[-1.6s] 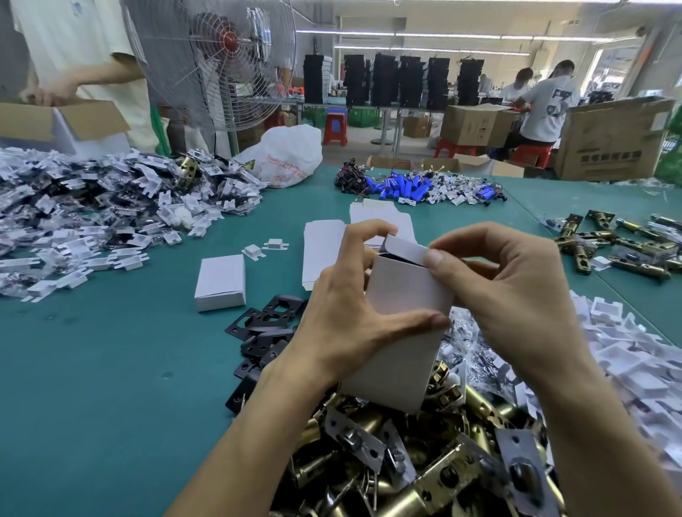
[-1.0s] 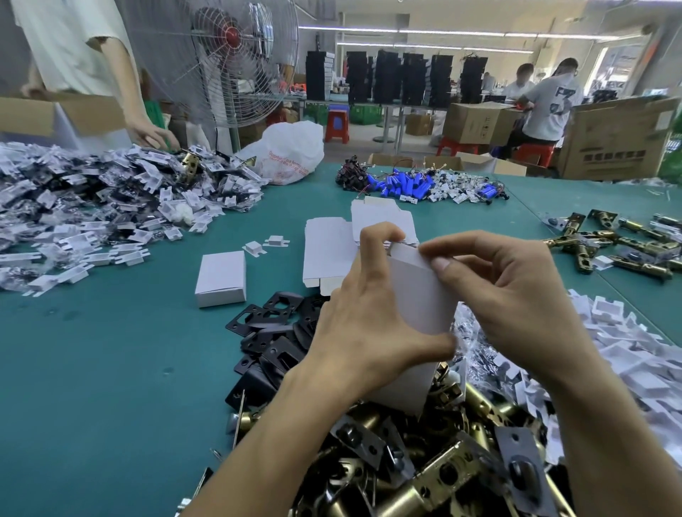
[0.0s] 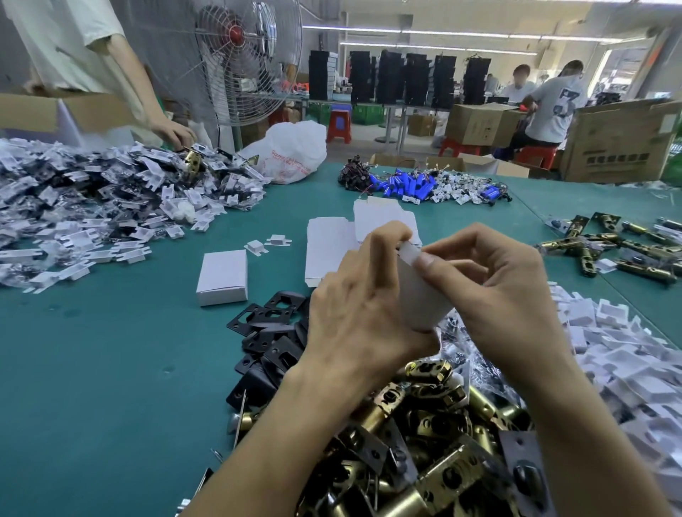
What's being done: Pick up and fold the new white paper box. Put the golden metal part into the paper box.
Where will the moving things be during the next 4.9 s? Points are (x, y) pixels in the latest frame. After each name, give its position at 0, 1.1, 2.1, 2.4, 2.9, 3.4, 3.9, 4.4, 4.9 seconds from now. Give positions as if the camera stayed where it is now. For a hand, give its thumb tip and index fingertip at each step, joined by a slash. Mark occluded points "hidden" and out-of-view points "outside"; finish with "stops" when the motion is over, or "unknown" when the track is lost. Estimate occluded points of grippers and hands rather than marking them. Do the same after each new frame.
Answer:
white paper box: (422, 290) (403, 270) (396, 223) (335, 266) (286, 219) (303, 219) (389, 309) (394, 309) (345, 257)
brass door latch: (315, 384) (315, 384) (315, 384) (315, 384) (293, 395) (405, 272) (481, 215) hidden hidden
left hand: (431, 335)/(407, 240) (443, 288)/(389, 230) (359, 195)/(391, 238) (334, 200)/(357, 231) (339, 209)/(259, 190) (363, 226)/(283, 190) (426, 348)/(412, 263) (430, 344)/(418, 263) (380, 273)/(389, 232)
right hand: (413, 258)/(422, 260) (399, 290)/(398, 241) (417, 279)/(436, 225) (370, 320)/(362, 291) (320, 370)/(291, 354) (400, 293)/(410, 285) (454, 239)/(518, 149) (409, 266)/(402, 262) (514, 271)/(488, 267)

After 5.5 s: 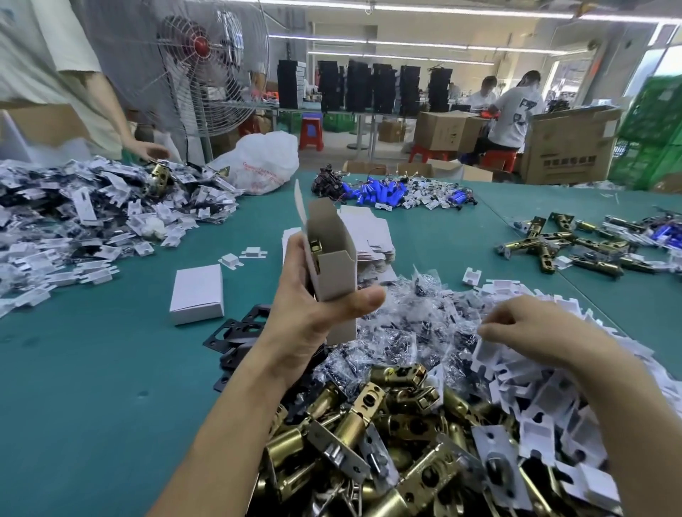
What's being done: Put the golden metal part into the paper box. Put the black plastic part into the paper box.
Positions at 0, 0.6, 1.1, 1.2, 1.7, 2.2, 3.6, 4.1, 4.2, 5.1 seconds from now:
white paper box: (332, 272) (359, 286) (362, 290) (363, 294) (325, 288) (300, 268) (328, 274) (341, 301) (338, 313) (333, 327)
white plastic insert: (488, 350) (402, 233) hidden hidden hidden hidden hidden hidden hidden hidden
black strike plate: hidden hidden hidden hidden hidden hidden (392, 264) (418, 256) (416, 256) hidden
left hand: (386, 303)/(344, 244) (401, 339)/(369, 258) (405, 337)/(375, 265) (408, 337)/(377, 268) (381, 296)/(329, 252) (349, 270)/(292, 233) (371, 309)/(332, 251) (379, 340)/(354, 270) (373, 348)/(365, 282) (352, 368)/(378, 303)
right hand: (477, 326)/(484, 341) (418, 223)/(412, 202) (370, 242)/(357, 237) (371, 252)/(360, 250) (385, 228)/(383, 242) (374, 332)/(370, 314) (393, 283)/(392, 270) (427, 252)/(417, 248) (429, 253)/(419, 235) (354, 298)/(348, 290)

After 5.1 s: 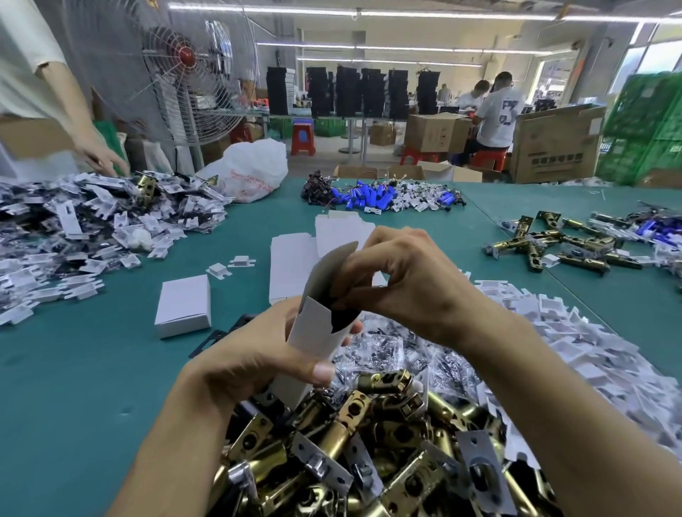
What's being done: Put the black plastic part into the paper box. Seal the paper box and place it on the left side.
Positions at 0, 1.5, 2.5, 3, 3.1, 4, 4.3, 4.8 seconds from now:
white paper box: (314, 336) (318, 339) (322, 338) (312, 316) (306, 315) (325, 323) (333, 325) (355, 326)
left hand: (332, 378)/(360, 310) (340, 372)/(358, 318) (345, 368)/(355, 303) (315, 330)/(348, 291) (312, 329)/(352, 291) (335, 334)/(355, 295) (332, 318)/(368, 303) (362, 313)/(332, 260)
right hand: (334, 307)/(327, 298) (332, 310)/(317, 308) (345, 306)/(332, 316) (376, 368)/(366, 335) (378, 362)/(370, 347) (315, 271)/(353, 317) (366, 302)/(365, 251) (378, 296)/(365, 287)

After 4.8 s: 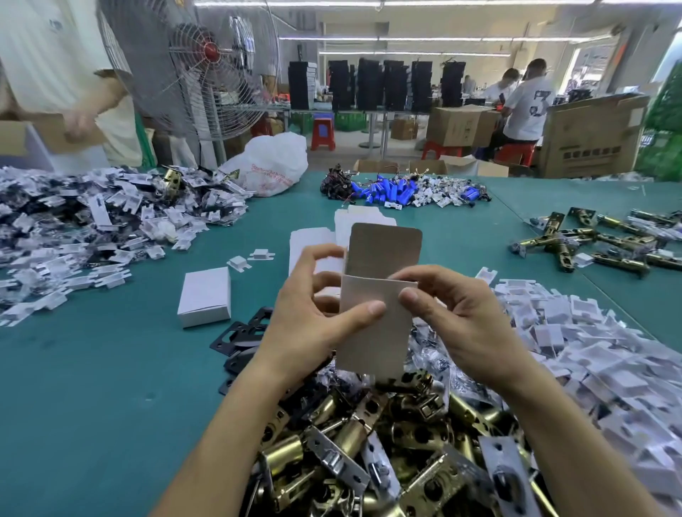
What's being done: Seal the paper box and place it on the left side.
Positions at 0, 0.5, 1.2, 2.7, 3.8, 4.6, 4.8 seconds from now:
white paper box: (375, 323) (361, 330) (358, 329) (345, 332) (264, 250) (209, 281) (210, 282)
left hand: (382, 309)/(352, 255) (364, 304)/(356, 295) (359, 296)/(335, 268) (340, 285)/(339, 271) (239, 251)/(242, 268) (237, 284)/(185, 279) (241, 300)/(197, 279)
right hand: (400, 293)/(385, 283) (385, 310)/(396, 233) (371, 281)/(368, 270) (362, 309)/(350, 278) (321, 257)/(331, 232) (364, 318)/(367, 332) (366, 319)/(368, 332)

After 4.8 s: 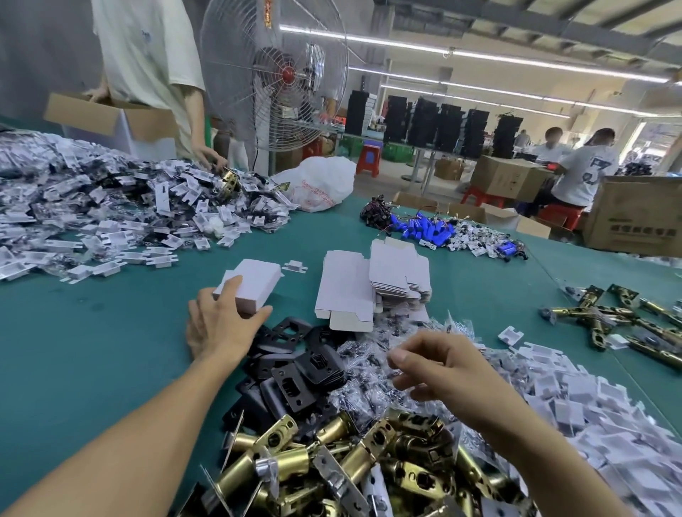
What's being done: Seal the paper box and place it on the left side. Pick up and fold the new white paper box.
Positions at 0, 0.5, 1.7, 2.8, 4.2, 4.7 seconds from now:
white paper box: (249, 284) (240, 280) (233, 281) stops
white paper box: (345, 289) (345, 289) (324, 270) (371, 289) (375, 310) (365, 316)
left hand: (271, 306)/(236, 277) (272, 297)/(227, 282) (316, 279)/(309, 286) (403, 348)/(351, 232) (404, 335)/(396, 261) (409, 363)/(396, 272)
right hand: (390, 352)/(389, 365) (388, 355)/(386, 366) (353, 296)/(350, 299) (398, 293)/(430, 239) (379, 321)/(391, 302) (378, 334)/(371, 321)

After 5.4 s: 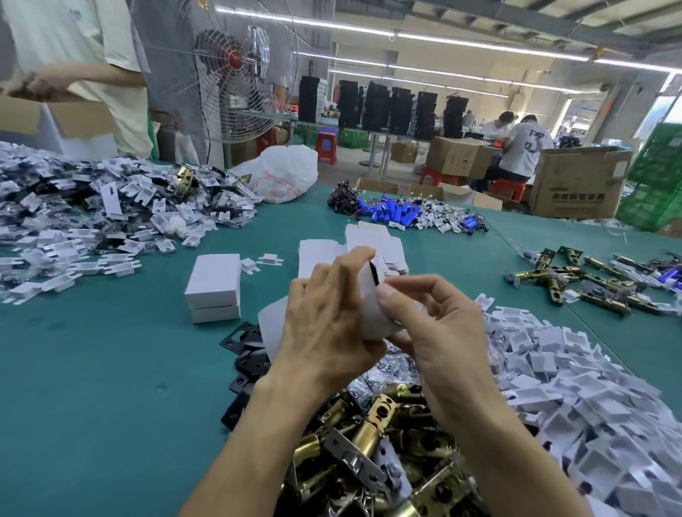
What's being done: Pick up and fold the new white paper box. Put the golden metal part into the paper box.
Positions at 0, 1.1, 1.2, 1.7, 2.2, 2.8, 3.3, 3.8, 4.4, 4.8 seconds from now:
white paper box: (368, 304) (357, 295) (358, 290) (376, 281) (336, 284) (343, 266) (320, 279) (314, 270) (304, 274) (331, 281)
brass door latch: (371, 431) (371, 431) (371, 431) (371, 431) (371, 431) (371, 431) (371, 431) (367, 434) (359, 417) (417, 233)
left hand: (374, 337)/(367, 254) (379, 300)/(354, 226) (378, 300)/(368, 243) (395, 321)/(375, 233) (310, 221)/(376, 260) (371, 230)/(362, 254) (360, 244)/(331, 260) (350, 273)/(307, 245) (336, 269)/(301, 250) (369, 323)/(328, 263)
right hand: (377, 292)/(382, 292) (359, 301)/(354, 272) (359, 305)/(361, 266) (386, 289)/(402, 259) (359, 330)/(362, 268) (341, 305)/(352, 244) (315, 308)/(307, 280) (377, 401)/(379, 390) (374, 377)/(378, 365) (448, 214)/(460, 208)

